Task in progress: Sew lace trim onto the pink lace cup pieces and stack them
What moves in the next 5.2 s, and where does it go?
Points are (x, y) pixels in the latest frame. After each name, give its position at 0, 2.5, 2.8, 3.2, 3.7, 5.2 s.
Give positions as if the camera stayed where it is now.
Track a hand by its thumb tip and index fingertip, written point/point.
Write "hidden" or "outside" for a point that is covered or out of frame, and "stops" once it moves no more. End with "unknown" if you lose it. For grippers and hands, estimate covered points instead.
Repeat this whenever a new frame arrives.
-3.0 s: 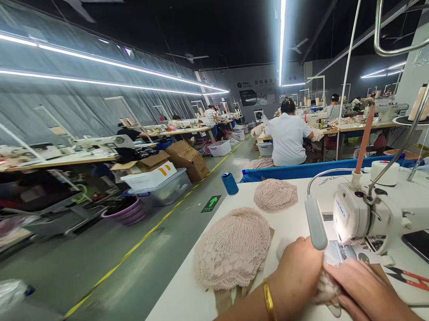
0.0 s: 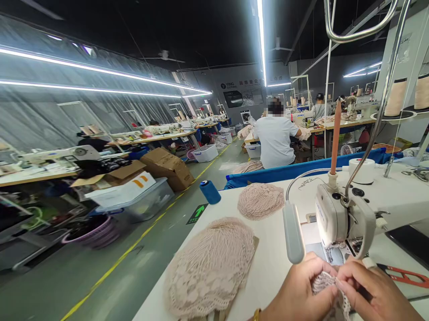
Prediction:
pink lace cup piece: (331, 294) (335, 302) (337, 303) (339, 305) (340, 293) (338, 281)
left hand: (338, 291)/(338, 281) (342, 309)/(341, 302) (341, 297)/(323, 304) (329, 277)/(330, 283) (337, 286)/(331, 290) (343, 297)/(331, 277)

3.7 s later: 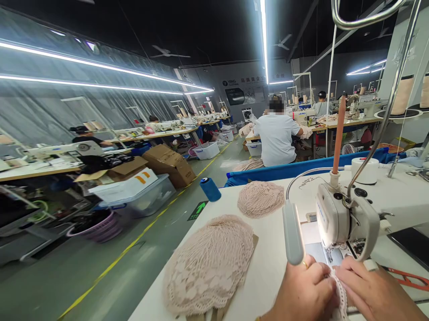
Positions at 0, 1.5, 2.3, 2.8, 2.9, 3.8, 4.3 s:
pink lace cup piece: (339, 294) (337, 282) (328, 268) (328, 274) (333, 281) (327, 268) (322, 258)
left hand: (336, 286)/(330, 290) (343, 298)/(330, 277) (324, 279)/(329, 281) (333, 280)/(332, 287) (332, 292)/(333, 292) (334, 287)/(332, 290) (333, 283)/(331, 289)
right hand: (353, 279)/(341, 285) (357, 279)/(336, 267) (345, 265)/(337, 269) (344, 273)/(339, 277) (348, 283)/(344, 294) (362, 283)/(342, 286) (351, 280)/(333, 273)

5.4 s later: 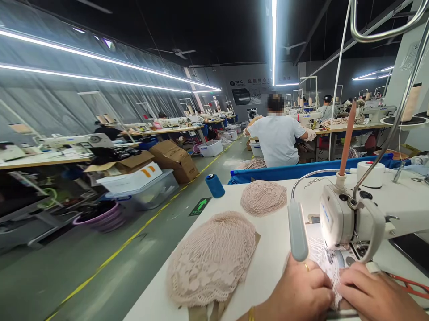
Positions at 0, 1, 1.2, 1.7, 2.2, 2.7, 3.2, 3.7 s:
pink lace cup piece: (326, 264) (324, 259) (323, 255) (321, 247) (339, 282) (342, 278) (343, 279) (340, 264)
left hand: (332, 295)/(330, 299) (325, 282)/(329, 288) (321, 279)/(328, 283) (328, 281)/(326, 276) (319, 277)/(323, 278) (334, 292)/(330, 291) (333, 292)/(332, 291) (330, 285)/(333, 285)
right hand: (362, 293)/(343, 295) (362, 286)/(338, 281) (361, 284)/(336, 274) (354, 287)/(331, 275) (359, 281)/(350, 276) (363, 295)/(345, 294) (367, 295)/(349, 297) (370, 296)/(339, 288)

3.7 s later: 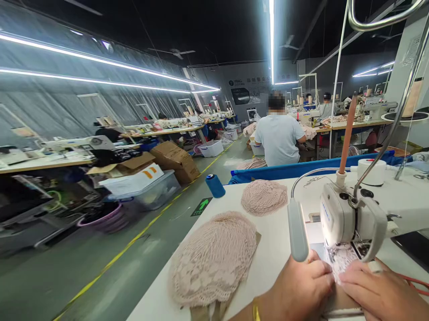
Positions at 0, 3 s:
pink lace cup piece: (342, 263) (263, 199)
left hand: (332, 284)/(335, 284) (254, 183)/(251, 180)

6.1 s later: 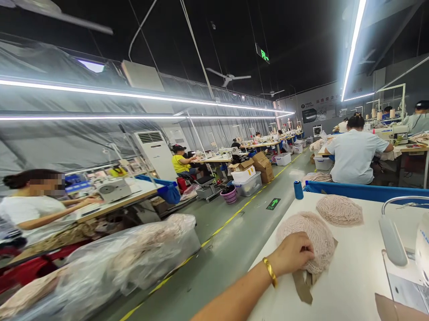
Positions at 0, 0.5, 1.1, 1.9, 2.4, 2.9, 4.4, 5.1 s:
pink lace cup piece: (308, 241) outside outside outside outside outside outside outside
left hand: (312, 258)/(310, 260) (393, 299)/(388, 287) outside/(414, 312) outside outside outside outside outside

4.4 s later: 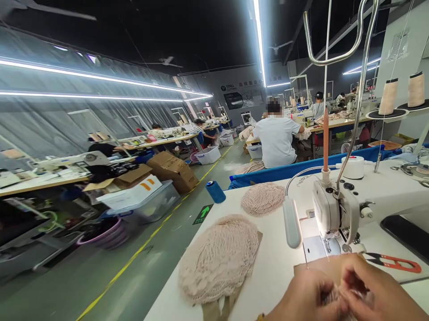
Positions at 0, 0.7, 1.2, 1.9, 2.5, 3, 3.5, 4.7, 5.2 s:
pink lace cup piece: (335, 301) (342, 288) (342, 280) (341, 276) (337, 270) (336, 256) (336, 257) (336, 267) (338, 262)
left hand: (350, 315)/(322, 317) (336, 276)/(330, 284) (332, 270)/(330, 270) (329, 268)/(325, 270) (333, 295)/(328, 279) (321, 270)/(324, 265) (338, 280)/(327, 278) (340, 291)/(335, 291) (330, 277)/(329, 280)
right hand: (346, 279)/(345, 288) (351, 274)/(333, 270) (351, 265)/(333, 257) (348, 258)/(332, 249) (347, 302)/(340, 276) (347, 255)/(340, 253) (347, 249)/(344, 244) (349, 297)/(346, 281) (349, 281)/(340, 261)

